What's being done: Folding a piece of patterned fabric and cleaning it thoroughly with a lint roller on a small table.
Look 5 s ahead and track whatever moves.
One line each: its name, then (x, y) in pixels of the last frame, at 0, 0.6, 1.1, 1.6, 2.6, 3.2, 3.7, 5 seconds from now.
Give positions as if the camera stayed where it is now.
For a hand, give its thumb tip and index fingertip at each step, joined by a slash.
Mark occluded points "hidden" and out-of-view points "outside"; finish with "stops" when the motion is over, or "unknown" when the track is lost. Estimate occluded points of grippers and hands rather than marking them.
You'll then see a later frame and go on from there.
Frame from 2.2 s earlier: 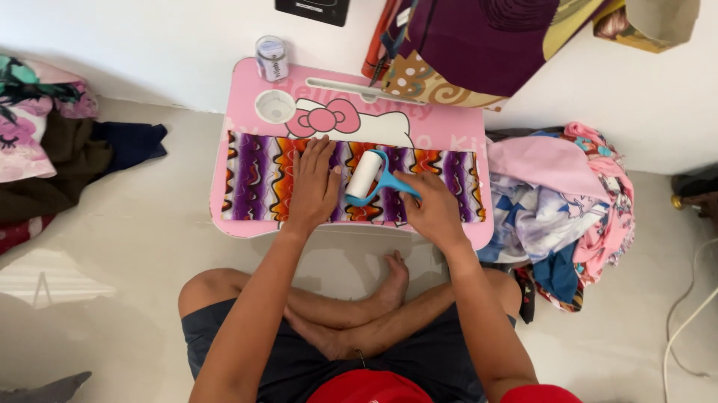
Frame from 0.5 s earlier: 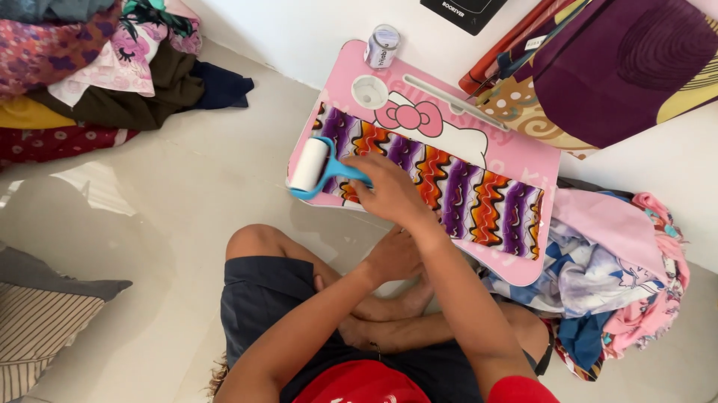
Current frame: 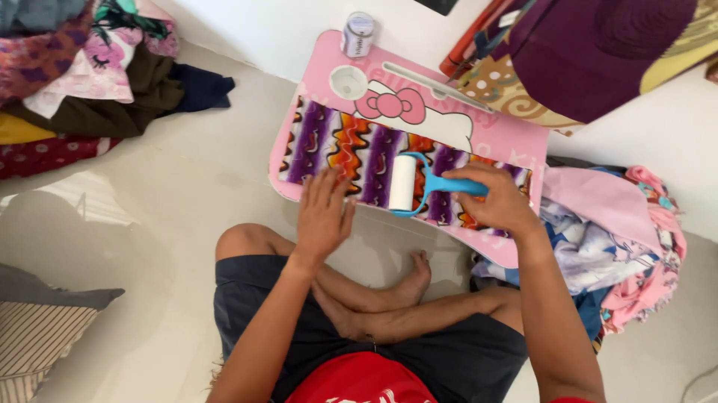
blue lint roller with white roll: (417, 184) (527, 230) (515, 208) (524, 180) (460, 190) (433, 178) (401, 125) (319, 120)
left hand: (353, 198)/(350, 176) (365, 194)/(360, 177) (454, 221)/(449, 177) (456, 222)/(449, 175) (427, 213)/(416, 174) (378, 186)/(363, 156) (351, 179)/(331, 149) (288, 163)/(279, 136)
right hand: (455, 196)/(446, 180) (554, 259)/(558, 239) (514, 232)/(523, 218) (523, 206)/(532, 194) (459, 219)/(466, 202) (435, 209)/(444, 190) (405, 146)/(411, 134) (323, 148)/(330, 134)

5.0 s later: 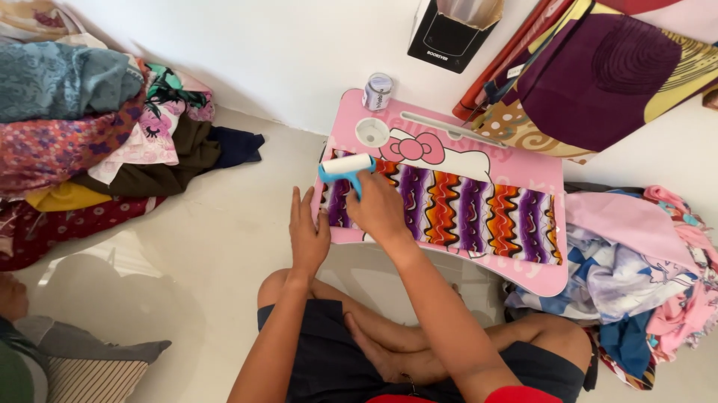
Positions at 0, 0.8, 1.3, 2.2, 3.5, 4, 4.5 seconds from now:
blue lint roller with white roll: (349, 171) (357, 153) (399, 175) (493, 233) outside outside outside
left hand: (322, 211)/(312, 188) (319, 207)/(308, 187) (382, 209)/(358, 176) (383, 214)/(360, 181) (352, 219)/(334, 183) (379, 191)/(367, 148) (359, 178)/(357, 156)
right hand: (354, 195)/(358, 182) (364, 177)/(367, 160) (401, 198)/(404, 186) (487, 261)/(495, 248) outside (688, 189)/(707, 180) (539, 221)/(541, 201)

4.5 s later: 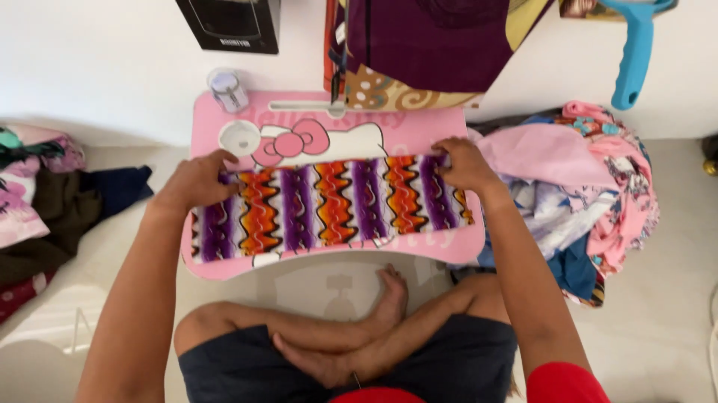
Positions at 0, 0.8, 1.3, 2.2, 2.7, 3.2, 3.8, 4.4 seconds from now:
purple and orange patterned fabric: (332, 205) (340, 148) (327, 198) (326, 204) (329, 207) (329, 208) (321, 213) (321, 213)
left hand: (236, 189)/(230, 164) (179, 168)/(173, 147) (206, 250)/(204, 239) (205, 246)/(202, 245) (203, 250)/(204, 246) (199, 246)/(199, 243) (274, 225)/(270, 210) (347, 237)/(335, 196)
right hand: (439, 171)/(436, 150) (509, 152)/(511, 142) (470, 224)/(459, 212) (461, 235)/(456, 230) (468, 222)/(460, 221) (460, 238)/(456, 238) (437, 234)/(440, 231) (411, 216)/(422, 187)

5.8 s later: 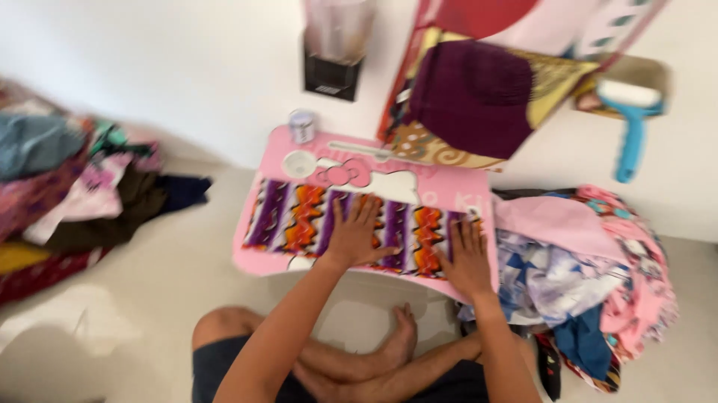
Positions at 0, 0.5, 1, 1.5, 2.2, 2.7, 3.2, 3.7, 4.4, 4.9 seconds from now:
blue lint roller with white roll: (633, 110) (633, 110) (636, 103) (455, 178) (487, 239) (398, 227) (460, 235) (319, 193) (355, 197) (284, 211)
left hand: (397, 250)/(376, 203) (399, 259)/(376, 213) (390, 264)/(373, 219) (390, 258)/(373, 225) (377, 251)/(368, 221) (349, 240)/(344, 215) (348, 236)/(335, 209) (280, 231)/(265, 211) (263, 227)/(249, 208) (248, 222)/(246, 208)
right hand: (435, 249)/(453, 222) (609, 201)/(624, 208) (644, 133)/(651, 122) (473, 200)/(483, 193) (515, 244)/(518, 243) (420, 227)/(423, 224) (493, 240)/(496, 239) (347, 193)/(350, 189) (388, 193)/(393, 190) (314, 208)/(319, 206)

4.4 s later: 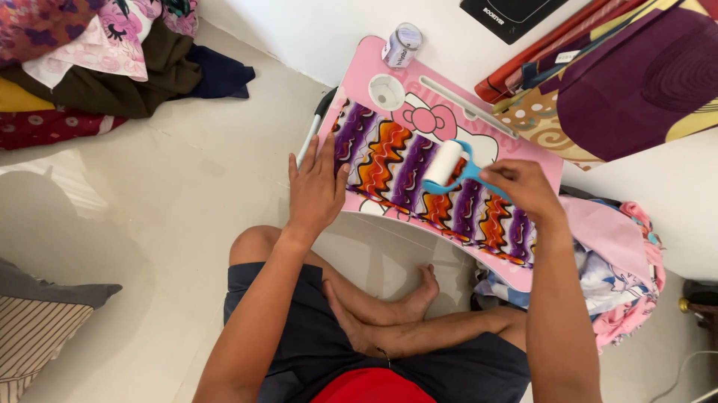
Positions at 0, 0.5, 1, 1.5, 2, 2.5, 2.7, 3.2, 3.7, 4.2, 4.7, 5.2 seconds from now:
blue lint roller with white roll: (454, 167) (381, 157) (441, 196) (486, 178) (554, 260) (562, 234) (570, 267) (515, 211) (568, 277) (541, 223) (550, 241) (549, 260)
left hand: (347, 165)/(331, 136) (337, 155)/(327, 133) (347, 164)/(325, 137) (440, 169)/(443, 137) (439, 184)/(436, 152) (440, 183)/(436, 151) (442, 183)/(436, 151) (439, 183)/(434, 151) (448, 181)/(442, 149) (461, 229)/(454, 188) (467, 204)/(461, 172) (442, 213)/(436, 183)
right hand: (483, 174)/(486, 172) (405, 162)/(407, 161) (467, 207)/(470, 201) (499, 185)/(500, 184) (557, 279)/(557, 278) (554, 250)/(555, 254) (567, 285)/(569, 290) (513, 217)/(511, 218) (566, 288)/(567, 286) (532, 227)/(533, 224) (544, 246)/(544, 240) (544, 270)/(546, 268)

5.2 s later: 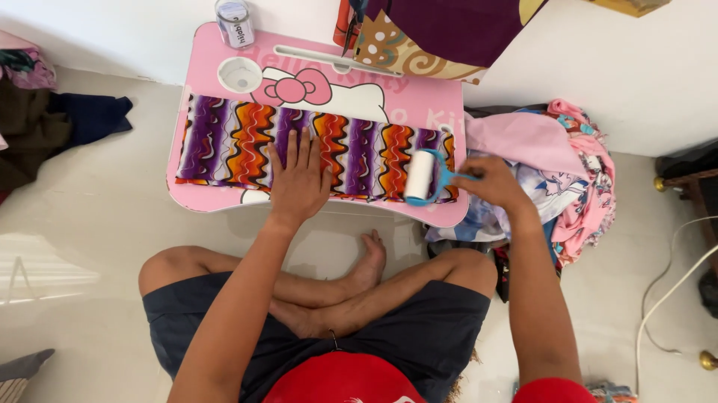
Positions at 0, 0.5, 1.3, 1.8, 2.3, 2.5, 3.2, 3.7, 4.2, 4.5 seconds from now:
blue lint roller with white roll: (432, 176) (394, 151) (411, 170) outside outside (640, 28) stops
purple and orange patterned fabric: (322, 153) (322, 153) (322, 153) (322, 153) (322, 153) (322, 153) (329, 157) (326, 159) (332, 159) (337, 161)
left hand: (329, 167)/(316, 139) (330, 206)/(314, 173) (322, 224)/(321, 189) (313, 226)/(315, 198) (320, 223)/(319, 195) (325, 220)/(327, 189) (344, 207)/(351, 185) (340, 216)/(343, 191) (334, 223)/(341, 194) (347, 224)/(353, 193)
right hand: (457, 184)/(460, 181) (423, 157)/(427, 157) (436, 181)/(435, 186) (698, 60)/(711, 44) (657, 42)/(664, 34) (615, 126)/(597, 125) (424, 229)/(437, 201) (457, 212)/(436, 220) (436, 218)/(430, 225) (440, 219)/(429, 227)

